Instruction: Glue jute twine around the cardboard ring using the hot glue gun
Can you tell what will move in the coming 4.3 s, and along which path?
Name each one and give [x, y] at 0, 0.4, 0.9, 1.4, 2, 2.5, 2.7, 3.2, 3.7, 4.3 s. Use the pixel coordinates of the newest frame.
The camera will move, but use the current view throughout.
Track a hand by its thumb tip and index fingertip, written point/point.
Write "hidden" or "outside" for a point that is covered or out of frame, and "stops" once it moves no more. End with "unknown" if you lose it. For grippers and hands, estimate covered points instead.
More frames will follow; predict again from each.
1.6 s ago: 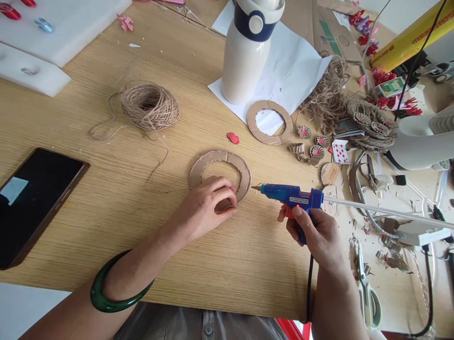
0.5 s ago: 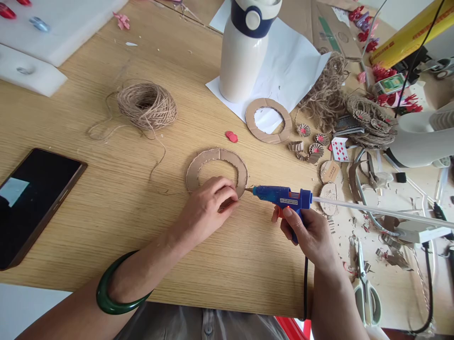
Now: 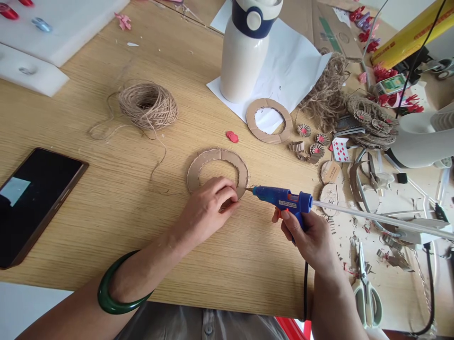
right hand: [281, 211]/[277, 221] [279, 217]/[283, 230] [278, 216]/[281, 228] [281, 215]/[284, 227] [279, 217]/[282, 229] [279, 218]/[283, 232] [282, 217]/[283, 226] [279, 216]/[280, 225] stops

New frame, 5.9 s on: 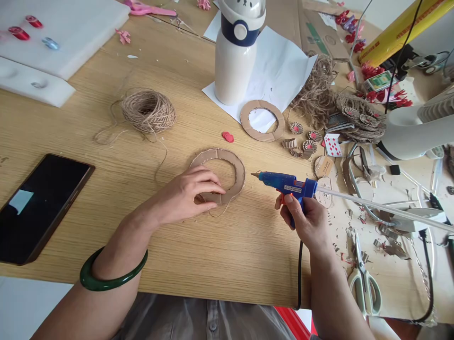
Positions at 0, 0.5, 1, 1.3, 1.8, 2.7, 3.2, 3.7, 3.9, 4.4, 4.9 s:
blue hot glue gun: [291, 186] [288, 189] [282, 189] [282, 189] [280, 189] [278, 190] [277, 193] [278, 191] stops
jute twine strand: [159, 183] [169, 186] [169, 187] stops
left hand: [218, 200]/[226, 195] [232, 200]/[233, 193] [239, 194]/[233, 198] [244, 197]/[234, 198] [239, 196]/[233, 198] [238, 195]/[234, 198] [238, 194]/[234, 198] [241, 195]/[234, 198] stops
right hand: [285, 194]/[280, 208] [282, 197]/[279, 211] [276, 197]/[275, 212] [275, 198]/[274, 212] [274, 198]/[273, 211] [271, 200]/[272, 211] [270, 203]/[277, 220] [270, 201]/[276, 220] [270, 200]/[272, 216] stops

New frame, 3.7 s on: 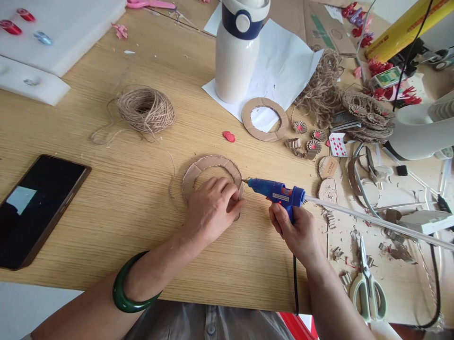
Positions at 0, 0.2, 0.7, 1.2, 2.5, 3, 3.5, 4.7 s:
blue hot glue gun: [280, 194] [280, 193] [280, 193] [283, 192] [280, 189] [279, 187] [277, 186] [275, 184]
right hand: [272, 204]/[278, 223] [272, 203]/[275, 219] [272, 204]/[276, 219] [274, 202]/[274, 218] [273, 197]/[270, 212] [273, 195]/[270, 212] [272, 194]/[269, 213] [269, 191]/[265, 208]

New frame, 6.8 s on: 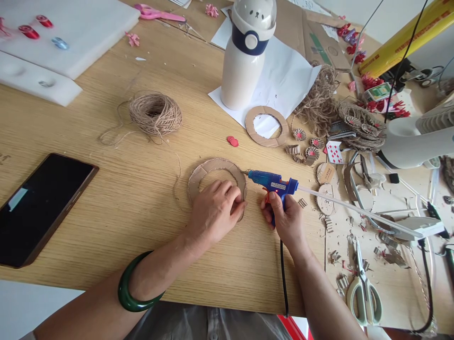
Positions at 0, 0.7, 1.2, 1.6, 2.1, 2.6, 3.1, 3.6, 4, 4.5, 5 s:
blue hot glue gun: [276, 183] [281, 186] [286, 188] [287, 190] [284, 190] [289, 194] [295, 201] [300, 213] [292, 211] [285, 210] [284, 209]
cardboard ring with twine edging: [217, 185] [217, 185] [217, 188] [217, 188] [217, 188] [220, 180] [229, 181] [228, 181] [219, 180] stops
jute twine strand: [175, 195] [175, 193] [176, 192] [180, 183] [193, 190] [181, 194] [194, 176] [196, 176] [190, 178] stops
left hand: [243, 200]/[237, 203] [242, 194]/[236, 202] [228, 184]/[231, 185] [222, 202]/[224, 201] [197, 212]/[194, 215] [237, 201]/[237, 191] [236, 195]/[238, 197] [242, 200]/[241, 199] [239, 198]/[236, 193] [239, 198]/[237, 193] [235, 202]/[237, 193]
right hand: [270, 189]/[266, 205] [278, 194]/[267, 206] [282, 195]/[268, 208] [285, 198]/[271, 209] [281, 198]/[268, 209] [286, 201]/[274, 212] [290, 208]/[279, 221] [290, 223]/[283, 228] [285, 221]/[281, 229] [278, 219]/[277, 232] [276, 218]/[278, 235]

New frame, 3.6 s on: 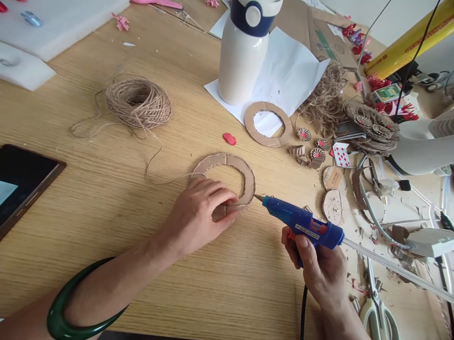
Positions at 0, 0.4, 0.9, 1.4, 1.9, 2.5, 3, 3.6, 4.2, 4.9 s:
blue hot glue gun: [305, 223] [296, 221] [287, 219] [287, 217] [286, 219] [287, 220] [285, 224] [285, 227] [284, 229] [294, 218]
cardboard ring with twine edging: [222, 183] [212, 182] stops
jute twine strand: [183, 177] [177, 179] [175, 181] [175, 180] [174, 181] [175, 180] [174, 181] [175, 180] [174, 181] [175, 184]
left hand: [238, 207]/[236, 205] [234, 204]/[230, 198] [234, 204]/[231, 198] [229, 208]/[231, 198] [228, 207]/[231, 198] [228, 206]/[232, 197] [228, 206]/[231, 197] [230, 207]/[231, 196] [226, 209]/[232, 197] [229, 204]/[229, 207]
right hand: [294, 235]/[284, 240] [287, 232]/[283, 242] [279, 231]/[278, 245] [277, 228]/[279, 249] [277, 230]/[277, 243] [278, 231]/[275, 234] [277, 234]/[273, 238] [278, 236]/[274, 242] [277, 237]/[276, 247] [283, 226]/[283, 246]

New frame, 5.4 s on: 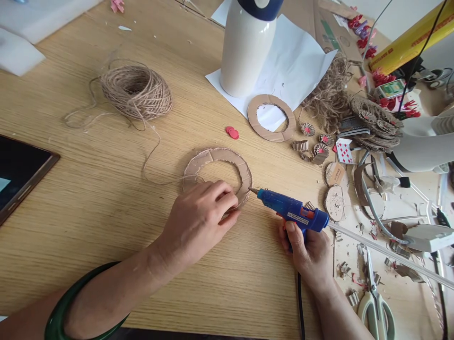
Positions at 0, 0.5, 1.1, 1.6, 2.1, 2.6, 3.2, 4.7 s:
blue hot glue gun: [297, 212] [297, 214] [296, 214] [297, 215] [299, 215] [297, 218] [299, 220] [298, 223]
right hand: [285, 221]/[286, 242] [286, 224]/[294, 246] [287, 224]/[290, 246] [289, 224]/[291, 245] [289, 225]/[292, 244] [287, 228]/[290, 246] [291, 229]/[289, 242] [288, 233]/[291, 251]

